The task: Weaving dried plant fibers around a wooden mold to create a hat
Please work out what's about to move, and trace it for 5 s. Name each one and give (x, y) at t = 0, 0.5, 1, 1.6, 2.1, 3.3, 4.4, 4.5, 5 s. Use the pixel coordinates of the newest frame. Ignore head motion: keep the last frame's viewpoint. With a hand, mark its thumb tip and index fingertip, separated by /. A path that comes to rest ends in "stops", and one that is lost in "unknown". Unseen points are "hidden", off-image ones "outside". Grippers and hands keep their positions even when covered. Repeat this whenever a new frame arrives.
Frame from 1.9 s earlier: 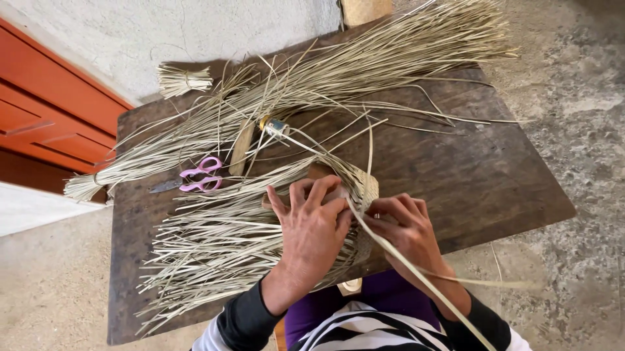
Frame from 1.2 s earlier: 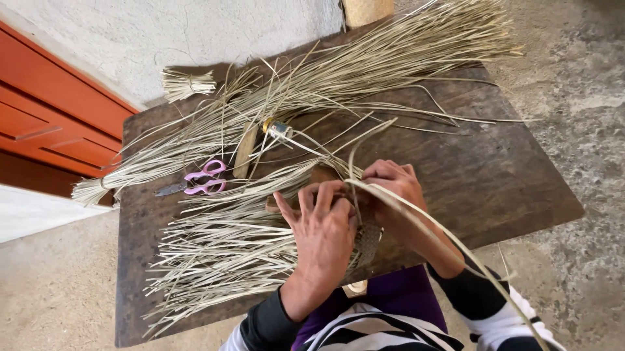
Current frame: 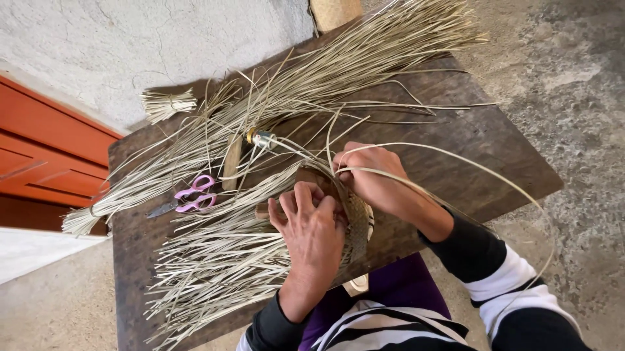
partly woven straw hat on wooden mold: (330, 216) (333, 216) (331, 216) (336, 219) (327, 221) (316, 217) (319, 218) (317, 218) (313, 220)
left hand: (331, 221)/(330, 216) (334, 221)/(332, 212) (341, 212)/(335, 218) (349, 206)/(339, 214) (358, 203)/(334, 209) (334, 214)/(334, 214) (325, 216)/(327, 207) (322, 214)/(328, 208) (360, 198)/(321, 172)
right hand: (350, 172)/(345, 178) (335, 177)/(335, 180) (359, 218)/(358, 219) (349, 248)/(369, 215) (520, 252)/(523, 226) (351, 198)/(352, 199) (353, 201)/(356, 202) (345, 203)/(355, 200) (336, 238)/(354, 201)

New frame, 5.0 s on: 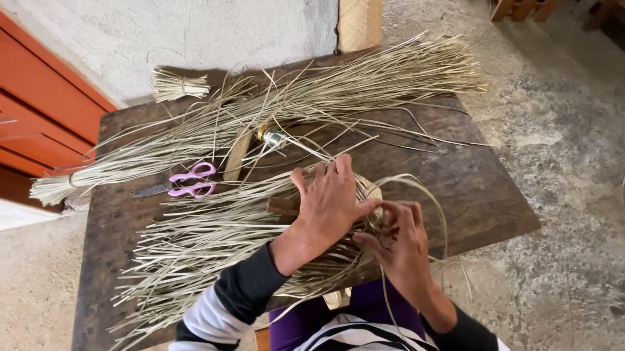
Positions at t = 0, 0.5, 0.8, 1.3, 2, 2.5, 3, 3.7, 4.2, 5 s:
partly woven straw hat on wooden mold: (334, 218) (342, 213) (344, 210) (341, 213) (341, 210) (344, 210) (342, 202) stops
left hand: (382, 204)/(348, 174) (340, 156)/(332, 156) (267, 114)/(263, 115) (300, 189)/(291, 198) (293, 197)/(285, 222) (292, 202)/(286, 224) (361, 229)/(358, 224) (352, 229)/(352, 231) (358, 233)/(362, 221) (361, 246)/(363, 223)
right hand: (357, 238)/(378, 205) (362, 263)/(369, 261) (380, 257)/(380, 264) (400, 200)/(382, 189) (387, 185)/(371, 163) (386, 192)/(372, 169) (366, 223)/(371, 214) (365, 215)/(366, 216) (365, 225)/(370, 215) (376, 208)/(370, 213)

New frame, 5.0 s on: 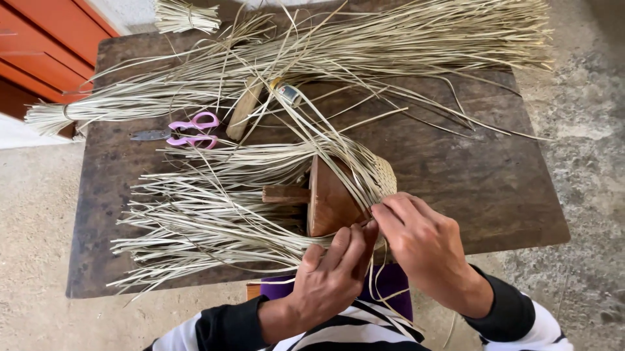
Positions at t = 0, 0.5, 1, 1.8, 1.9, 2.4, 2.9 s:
partly woven straw hat on wooden mold: (346, 195) (341, 196) (340, 196) (339, 200) (342, 205) (343, 212) (349, 205)
left hand: (361, 252)/(368, 224) (361, 254)/(359, 241) (359, 262)/(363, 242) (356, 258)/(366, 229) (356, 259)/(365, 228) (318, 248)/(317, 237) (334, 232)/(337, 230)
right hand: (387, 209)/(379, 214) (371, 219)/(381, 220) (368, 211)/(378, 216) (253, 316)/(255, 318) (202, 335)/(211, 339) (366, 239)/(367, 233) (367, 226)/(370, 218)

